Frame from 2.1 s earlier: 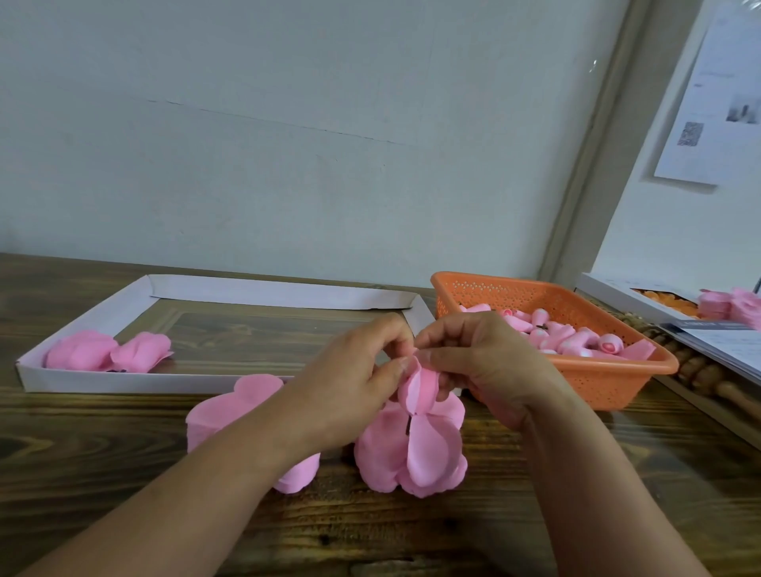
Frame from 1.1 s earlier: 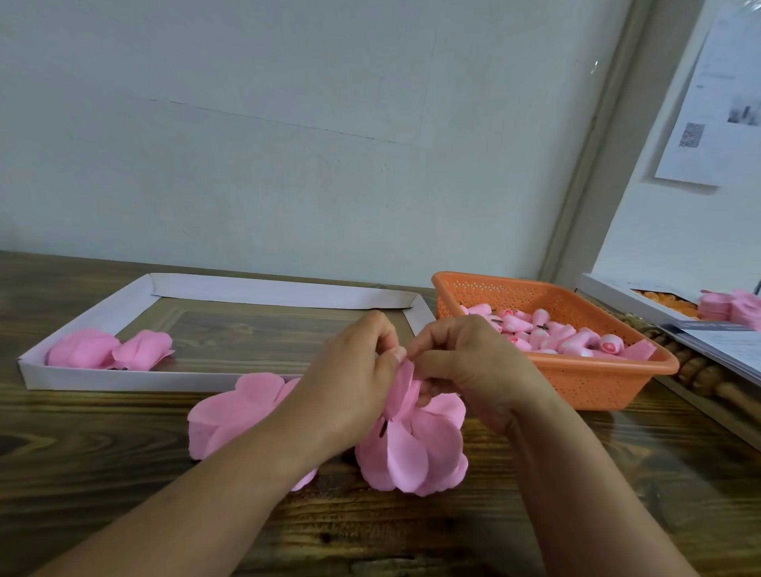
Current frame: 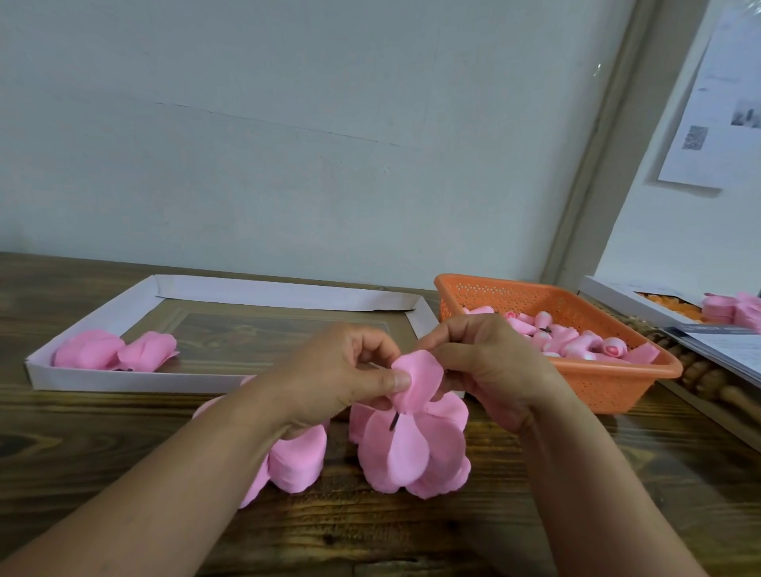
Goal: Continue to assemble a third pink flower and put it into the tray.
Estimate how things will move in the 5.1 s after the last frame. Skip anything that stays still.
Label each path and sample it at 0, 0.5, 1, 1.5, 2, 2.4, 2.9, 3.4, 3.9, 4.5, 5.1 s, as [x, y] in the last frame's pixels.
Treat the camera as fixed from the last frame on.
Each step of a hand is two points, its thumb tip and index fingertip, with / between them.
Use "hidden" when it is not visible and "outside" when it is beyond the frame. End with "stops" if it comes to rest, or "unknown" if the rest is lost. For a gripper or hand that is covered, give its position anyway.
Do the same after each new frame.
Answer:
pink flower with wrapped petals: [413, 393] [410, 387] [423, 378] [408, 375] [417, 376] [418, 377] [421, 386] [413, 391] [413, 391] [412, 380] [420, 353]
left hand: [406, 384]/[407, 378] [407, 365]/[400, 367] [420, 361]/[428, 354] [408, 360]/[413, 356] [410, 355]/[424, 358] [410, 359]/[430, 368] [417, 363]/[434, 377] [416, 366]/[427, 394] [420, 371]/[430, 383] [419, 350]/[436, 365] [394, 344]/[429, 346]
right hand: [422, 365]/[414, 364] [413, 355]/[416, 364] [428, 347]/[424, 356] [419, 352]/[412, 346] [417, 343]/[420, 344] [415, 349]/[404, 339] [411, 354]/[420, 356] [410, 353]/[406, 342] [409, 358]/[401, 352] [417, 353]/[409, 349] [431, 333]/[429, 333]

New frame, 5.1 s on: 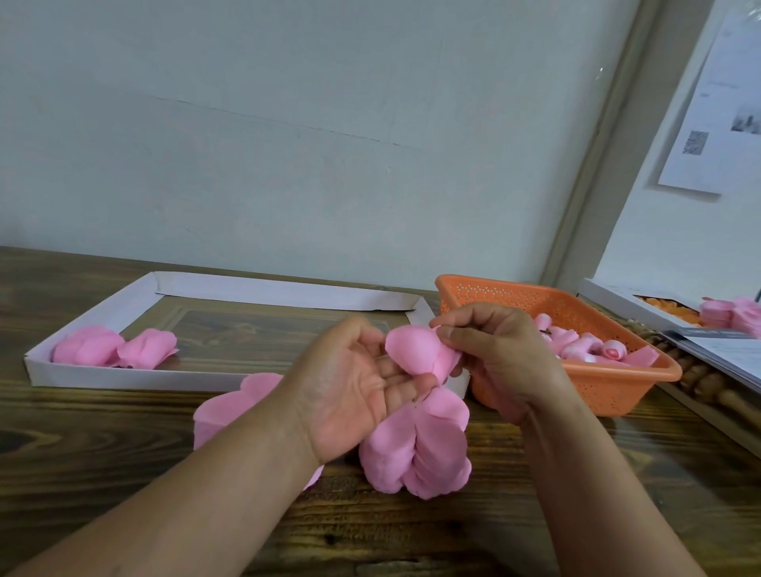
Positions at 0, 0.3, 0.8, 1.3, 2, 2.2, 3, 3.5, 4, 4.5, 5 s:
pink flower with wrapped petals: [423, 353] [428, 356] [418, 376] [420, 384] [418, 383] [418, 385] [422, 365] [413, 354] [397, 324] [398, 326] [395, 335]
left hand: [398, 344]/[431, 347] [423, 394]/[455, 355] [425, 380]/[419, 368] [427, 385]/[415, 365] [415, 352]/[397, 348] [402, 353]/[401, 351] [415, 353]/[420, 342] [413, 349]/[420, 335] [394, 320]/[411, 310] [387, 332]/[412, 323] [388, 327]/[409, 318]
right hand: [434, 334]/[432, 333] [435, 334]/[434, 333] [425, 356]/[414, 348] [420, 361]/[410, 356] [418, 351]/[408, 349] [417, 353]/[408, 353] [422, 334]/[421, 328] [423, 322]/[418, 316] [414, 339]/[420, 333] [381, 359]/[408, 340] [397, 345]/[403, 337]

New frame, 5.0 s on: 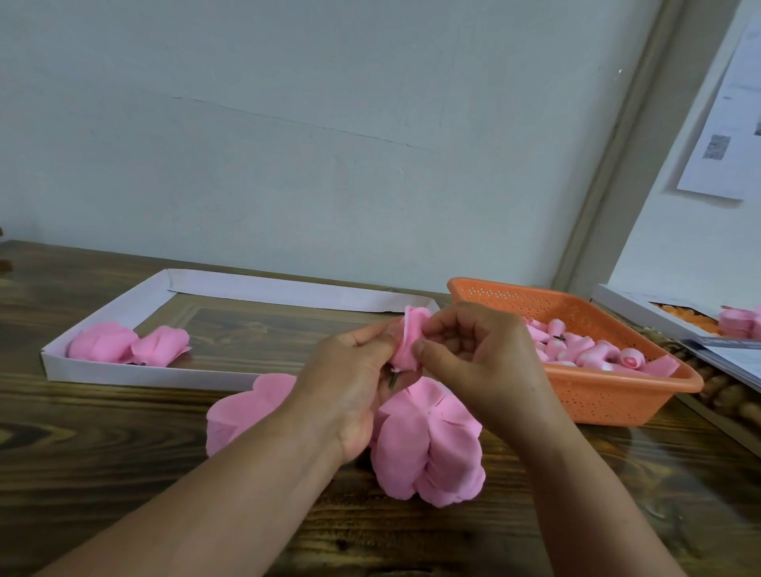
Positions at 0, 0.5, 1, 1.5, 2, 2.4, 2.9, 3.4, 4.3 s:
pink flower with wrapped petals: [410, 339] [412, 341] [412, 344] [421, 344] [417, 339] [414, 340] [421, 352] [422, 344] [420, 352]
left hand: [403, 331]/[424, 322] [402, 328]/[431, 329] [409, 361]/[441, 333] [410, 353]/[445, 320] [418, 329]/[436, 315] [413, 330]/[432, 319] [416, 340]/[434, 320] [409, 334]/[432, 316] [433, 336]/[442, 324]
right hand: [413, 349]/[419, 341] [407, 362]/[421, 350] [421, 346]/[430, 354] [436, 328]/[443, 353] [443, 321]/[429, 339] [433, 338]/[429, 347] [433, 328]/[424, 359] [447, 337]/[431, 357] [429, 331]/[435, 357]

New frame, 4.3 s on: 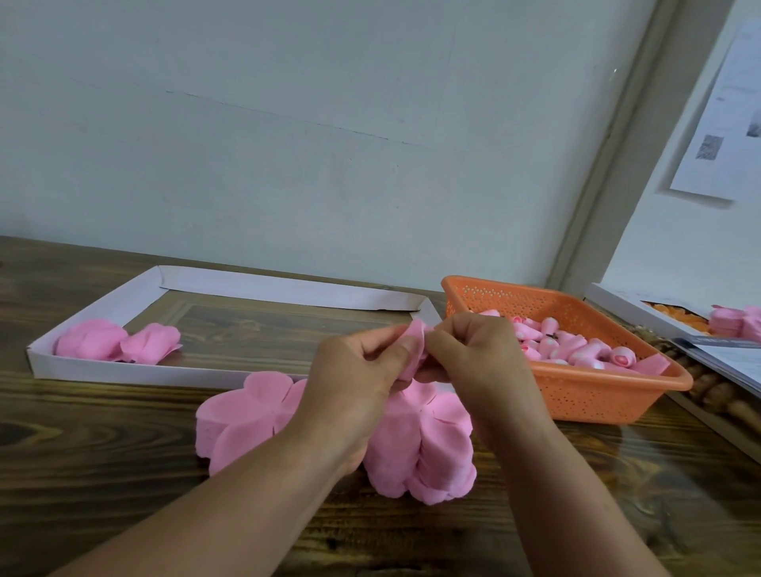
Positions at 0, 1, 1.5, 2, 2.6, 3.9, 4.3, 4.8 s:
pink flower with wrapped petals: [411, 350] [388, 335] [382, 332] [387, 329] [398, 314] [351, 314] [348, 312] [353, 305]
left hand: [425, 334]/[434, 322] [408, 322]/[412, 317] [402, 324]/[400, 307] [388, 291]/[407, 312] [406, 307]/[409, 309] [387, 286]/[411, 295] [393, 281]/[414, 291] [394, 271]/[404, 298]
right hand: [421, 329]/[426, 355] [410, 324]/[392, 353] [404, 321]/[383, 346] [410, 335]/[378, 326] [389, 332]/[384, 317] [363, 340]/[367, 331] [355, 351]/[360, 339] [355, 343]/[354, 343]

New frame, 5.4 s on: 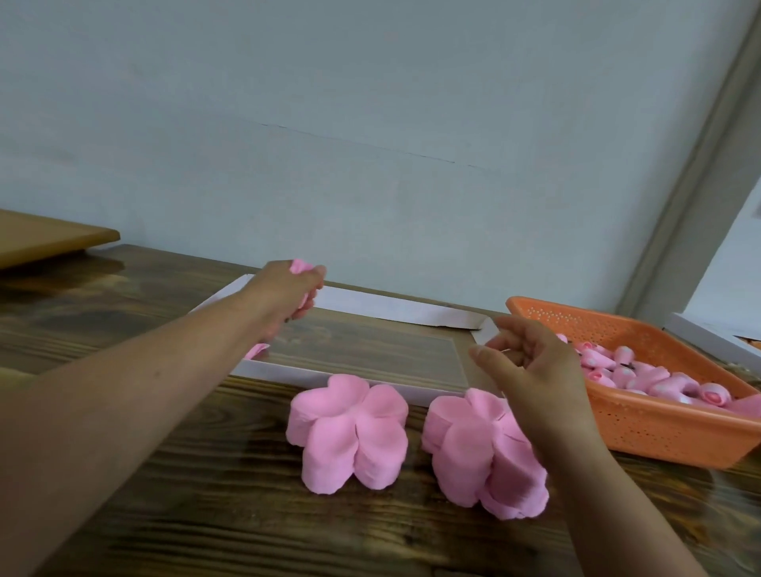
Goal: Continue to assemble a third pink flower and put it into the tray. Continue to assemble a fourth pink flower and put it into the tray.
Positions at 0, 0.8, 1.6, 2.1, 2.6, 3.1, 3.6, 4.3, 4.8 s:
pink flower with wrapped petals: [301, 278] hidden hidden hidden hidden hidden [294, 346] stops
pink rolled bud with stem: hidden hidden hidden hidden hidden hidden hidden [592, 350] [602, 316]
pink five-petal sheet: [352, 412] [352, 412] [352, 412] [352, 412] [352, 412] [352, 412] [352, 412] [352, 410] [356, 374]
left hand: [323, 271]/[321, 286] [287, 314]/[291, 325] [286, 350]/[276, 324] [303, 346]/[291, 336] [337, 345]/[304, 309] [385, 405]/[393, 393] [380, 391]/[390, 389] [384, 383]/[392, 380] [372, 349]/[366, 350]
right hand: [472, 347]/[490, 312] [506, 333]/[532, 300] [512, 336]/[540, 300] [652, 281]/[666, 268] [600, 389]/[590, 375] [585, 369]/[585, 377] [580, 364]/[595, 382] [585, 337]/[596, 354] [594, 304]/[598, 326]

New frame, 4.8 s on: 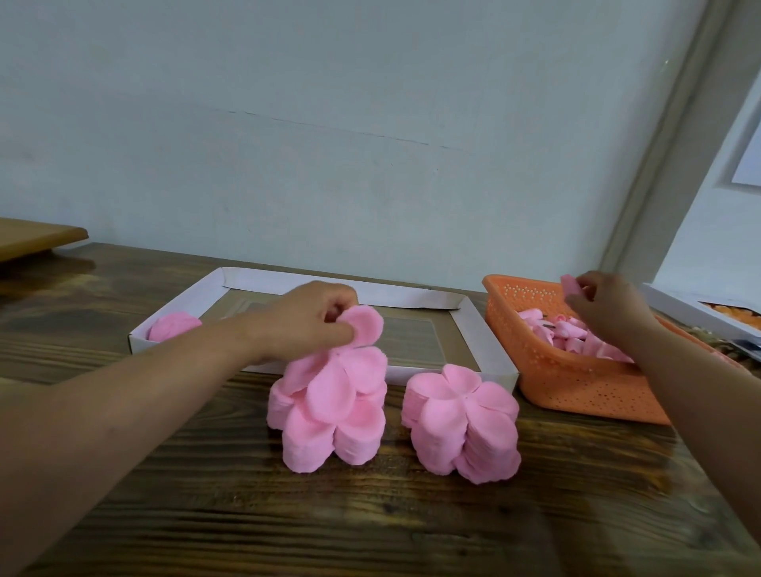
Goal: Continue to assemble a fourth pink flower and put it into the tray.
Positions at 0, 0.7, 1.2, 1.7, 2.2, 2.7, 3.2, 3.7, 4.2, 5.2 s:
pink rolled bud with stem: [572, 288] [476, 259] [448, 275] [455, 277] [475, 263] [474, 268] [458, 257] [446, 270] [474, 253] [428, 309]
pink five-petal sheet: [334, 357] [402, 319] [402, 315] [425, 314] [453, 307] [452, 313] [430, 311] [428, 315] [406, 330] [413, 337]
pink five-petal sheet: hidden [391, 338] [389, 332] [364, 340] [341, 359] [334, 386] [345, 421] stops
left hand: [348, 332]/[341, 332] [389, 293]/[396, 304] [404, 294]/[396, 299] [372, 317]/[378, 330] [361, 341]/[355, 349] [342, 372]/[336, 364] [389, 279]/[450, 357] [423, 306]/[440, 320] [407, 315]/[404, 315] [405, 335]/[422, 322]
right hand: [564, 277]/[569, 298] [468, 271]/[463, 260] [437, 291]/[436, 280] [448, 286]/[441, 282] [473, 272]/[463, 270] [466, 272]/[462, 274] [452, 264]/[444, 264] [439, 275]/[438, 278] [462, 265]/[458, 260] [417, 320]/[426, 310]

